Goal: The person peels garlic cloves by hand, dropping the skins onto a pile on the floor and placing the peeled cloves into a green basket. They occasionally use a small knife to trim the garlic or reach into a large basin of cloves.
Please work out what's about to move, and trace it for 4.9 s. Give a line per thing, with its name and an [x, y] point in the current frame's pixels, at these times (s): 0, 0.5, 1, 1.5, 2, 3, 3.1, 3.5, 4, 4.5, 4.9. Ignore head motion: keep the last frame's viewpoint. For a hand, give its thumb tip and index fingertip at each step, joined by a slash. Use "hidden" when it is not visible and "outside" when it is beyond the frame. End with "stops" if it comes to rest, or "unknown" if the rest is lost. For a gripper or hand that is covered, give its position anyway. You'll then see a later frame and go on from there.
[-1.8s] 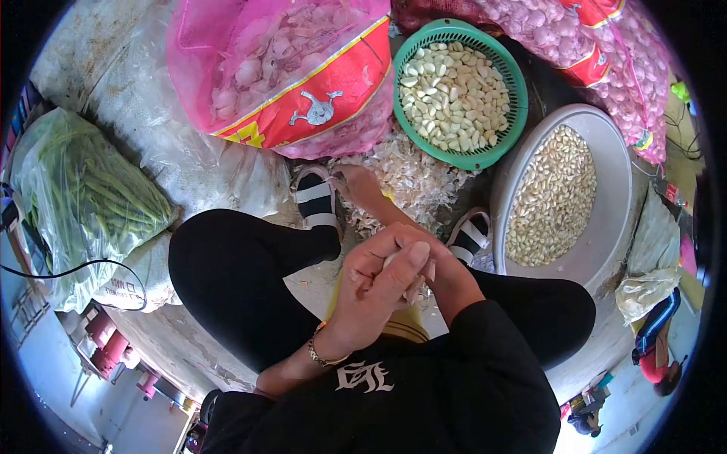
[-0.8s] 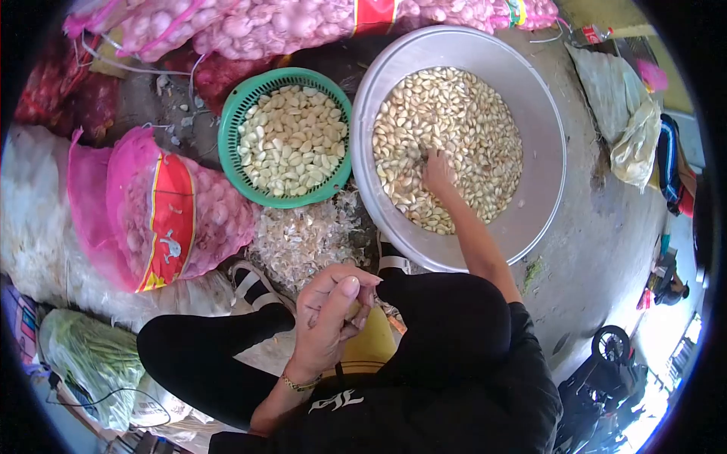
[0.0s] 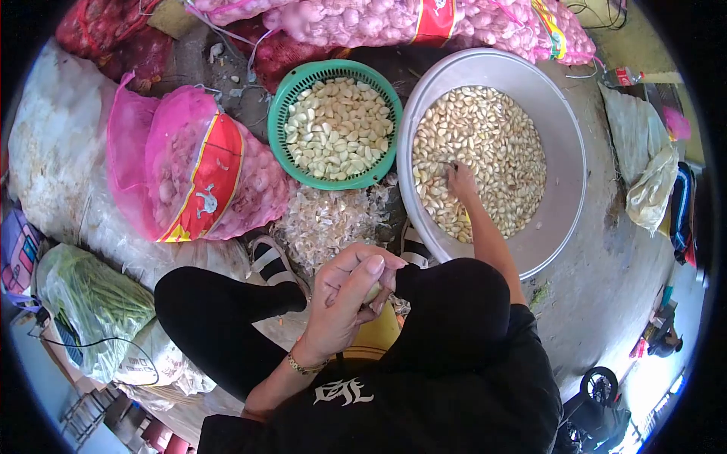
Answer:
small yellow-handled knife: hidden hidden [312, 342] [293, 335] [333, 370] [322, 354] [315, 358] [311, 336] [329, 349] [352, 350] [274, 291]
handful of garlic cloves: [371, 292] [304, 334] [307, 315] [274, 325] [244, 300] [248, 306] [243, 317] [226, 311] [228, 301] [228, 317] [226, 311]
left hand: [373, 257]/[394, 265] [336, 340]/[357, 324] [287, 295]/[312, 285] [248, 299]/[273, 295] [216, 280]/[234, 270] [248, 299]/[256, 274] [247, 310]/[252, 284] [242, 311]/[238, 290] [250, 289]/[239, 282] [251, 307]/[244, 299] [244, 299]/[232, 286]
right hand: [450, 169]/[453, 164] [474, 178]/[479, 179] [290, 354]/[294, 324] [276, 341]/[275, 323] [261, 347]/[274, 331] [247, 315]/[265, 300] [246, 319]/[265, 309] [247, 294]/[263, 284] [248, 302]/[268, 298] [248, 297]/[275, 297] [240, 293]/[268, 285]

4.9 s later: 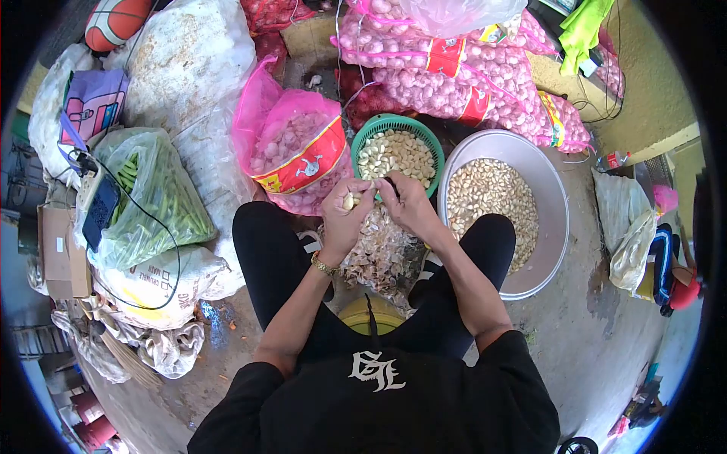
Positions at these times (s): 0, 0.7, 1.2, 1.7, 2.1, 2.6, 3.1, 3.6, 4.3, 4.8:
small yellow-handled knife: [394, 191] [393, 210] [393, 207] [400, 212] [396, 205] [396, 218] [399, 217] [399, 217] [399, 208] [399, 210]
handful of garlic cloves: [350, 201] [330, 197] [325, 188] [324, 189] [326, 188] [335, 192] [338, 191] [340, 194] [335, 193] [336, 204]
garlic clove: [374, 185] [347, 178] [346, 178] [345, 178] [350, 179] [362, 182] [366, 180] [367, 178] [361, 176] [349, 174]
left hand: [371, 193]/[369, 182] [343, 181]/[344, 171] [344, 183]/[342, 166] [342, 183]/[341, 168] [345, 183]/[346, 169] [360, 186]/[360, 175] [361, 184]/[366, 172] [361, 184]/[369, 170] [354, 179]/[361, 172] [338, 175]/[353, 166]
right hand: [378, 182]/[385, 193] [378, 213]/[382, 209] [381, 212]/[385, 195] [388, 215]/[387, 204] [380, 215]/[383, 204] [373, 182]/[371, 186] [376, 171]/[375, 177] [374, 175]/[370, 178] [374, 174]/[371, 177] [373, 211]/[373, 201]

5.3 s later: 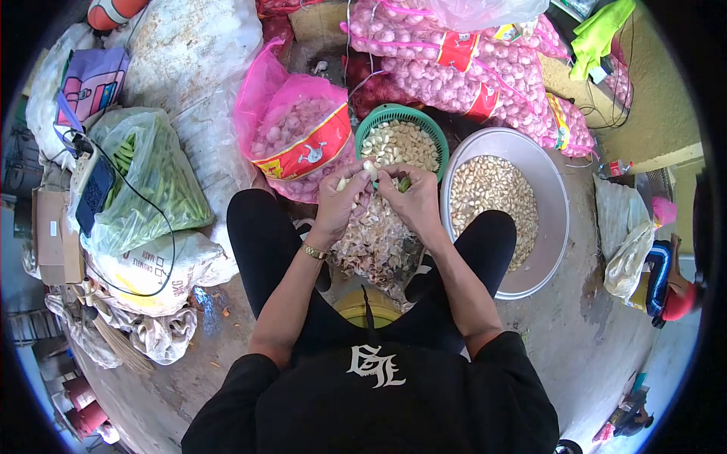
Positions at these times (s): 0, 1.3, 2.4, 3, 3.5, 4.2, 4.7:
small yellow-handled knife: [404, 188] [412, 209] [406, 213] [382, 181] [397, 209] [408, 224] [410, 230]
handful of garlic cloves: [344, 185] [357, 197] [355, 165] [340, 192] [335, 188] [338, 182] [341, 186]
left hand: [365, 172]/[372, 161] [362, 168]/[374, 170] [349, 140]/[369, 141] [342, 162]/[358, 165] [345, 162]/[354, 167] [360, 173]/[364, 171] [358, 173]/[358, 173]
right hand: [380, 176]/[381, 173] [381, 169]/[380, 169] [400, 215]/[393, 202] [357, 177]/[358, 171] [373, 162]/[377, 168] [374, 160]/[370, 182] [369, 160]/[363, 180]

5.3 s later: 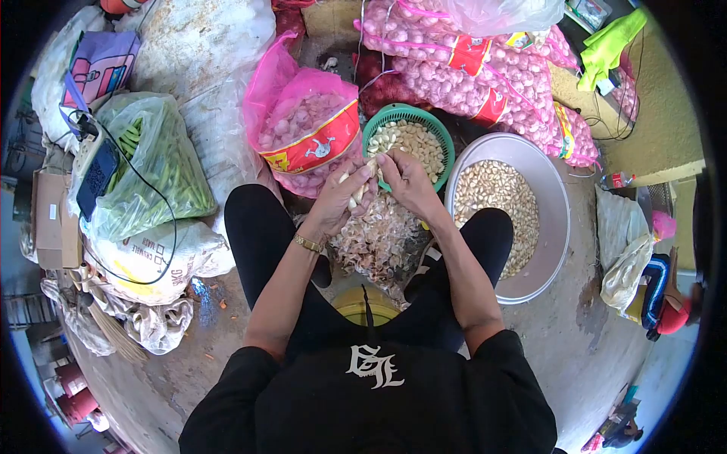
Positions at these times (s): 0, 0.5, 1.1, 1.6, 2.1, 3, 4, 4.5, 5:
small yellow-handled knife: [421, 221] [398, 195] [392, 191] [397, 183] [397, 180] [403, 177] [386, 193] [391, 200] [402, 207]
handful of garlic cloves: [356, 193] [344, 187] [335, 183] [337, 180] [334, 180] [337, 195] [340, 191] [328, 186] [330, 188]
garlic clove: [371, 166] [357, 156] [354, 156] [364, 159] [363, 159] [362, 169] [355, 161] [339, 154] [341, 157]
left hand: [366, 167]/[375, 164] [351, 157]/[363, 146] [346, 160]/[354, 150] [360, 170]/[362, 155] [352, 161]/[361, 153] [353, 167]/[358, 172] [343, 160]/[350, 169] [325, 154]/[337, 161] [329, 155]/[342, 162]
right hand: [379, 160]/[381, 171] [375, 191]/[376, 195] [371, 192]/[374, 184] [372, 170]/[367, 168] [372, 168]/[369, 167] [373, 169]/[373, 161] [376, 196]/[370, 179] [378, 205]/[380, 193] [371, 196]/[382, 185]

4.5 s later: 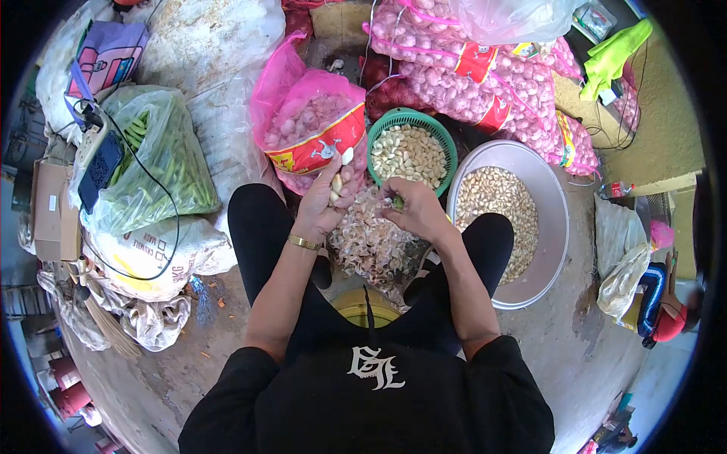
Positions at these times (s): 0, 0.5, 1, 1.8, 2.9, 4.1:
small yellow-handled knife: [398, 203] [408, 210] [406, 200] [401, 181] [405, 218] [398, 186]
handful of garlic cloves: [336, 187] [338, 189] [337, 189] [351, 200] [344, 186] [343, 183]
garlic clove: [348, 155] [350, 159] [350, 158] [370, 172] [374, 166] [378, 190]
left hand: [334, 155]/[346, 163] [339, 156]/[351, 163] [338, 155]/[350, 163] [357, 165]/[369, 175] [370, 177]/[376, 167] [371, 182]/[373, 188]
right hand: [385, 207]/[387, 196] [379, 199]/[388, 188] [384, 194]/[392, 191] [373, 177]/[376, 165] [390, 160]/[385, 175] [377, 207]/[388, 174]

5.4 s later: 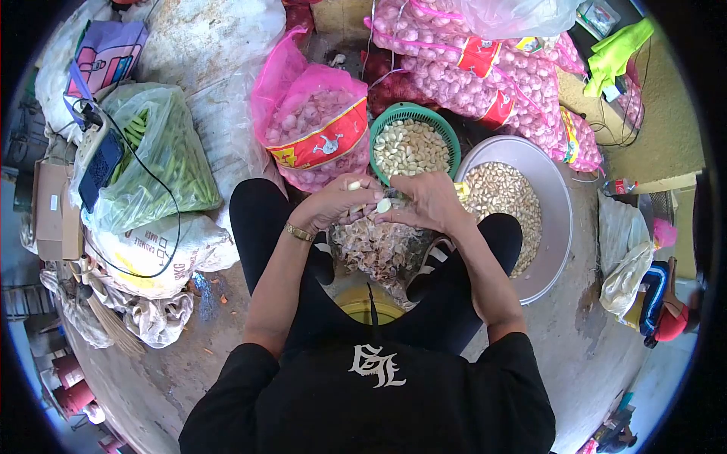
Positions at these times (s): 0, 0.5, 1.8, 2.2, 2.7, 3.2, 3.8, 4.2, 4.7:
small yellow-handled knife: [423, 193] [424, 194] [423, 197] [424, 196] [424, 199] [436, 209] [421, 221] [397, 186] [408, 214]
handful of garlic cloves: [354, 186] [356, 186] [356, 180] [355, 179] [357, 178] [348, 183] [377, 164] [362, 177] [345, 177]
garlic clove: [383, 205] [383, 206] [384, 197] [385, 192] [385, 192] [378, 174] hidden hidden hidden
left hand: [382, 195]/[373, 204] [382, 195]/[381, 201] [385, 186]/[383, 192] [384, 182]/[382, 187] [384, 183]/[381, 190] [373, 164]/[374, 171] [374, 132]/[395, 146] [371, 151]/[384, 167] [373, 171]/[380, 168]
right hand: [383, 220]/[404, 192] [382, 222]/[406, 194] [382, 211]/[401, 191] [383, 206]/[405, 189] [380, 208]/[399, 197] [390, 217]/[406, 204] [394, 225]/[399, 215] [377, 185]/[380, 174] [393, 165]/[386, 175]

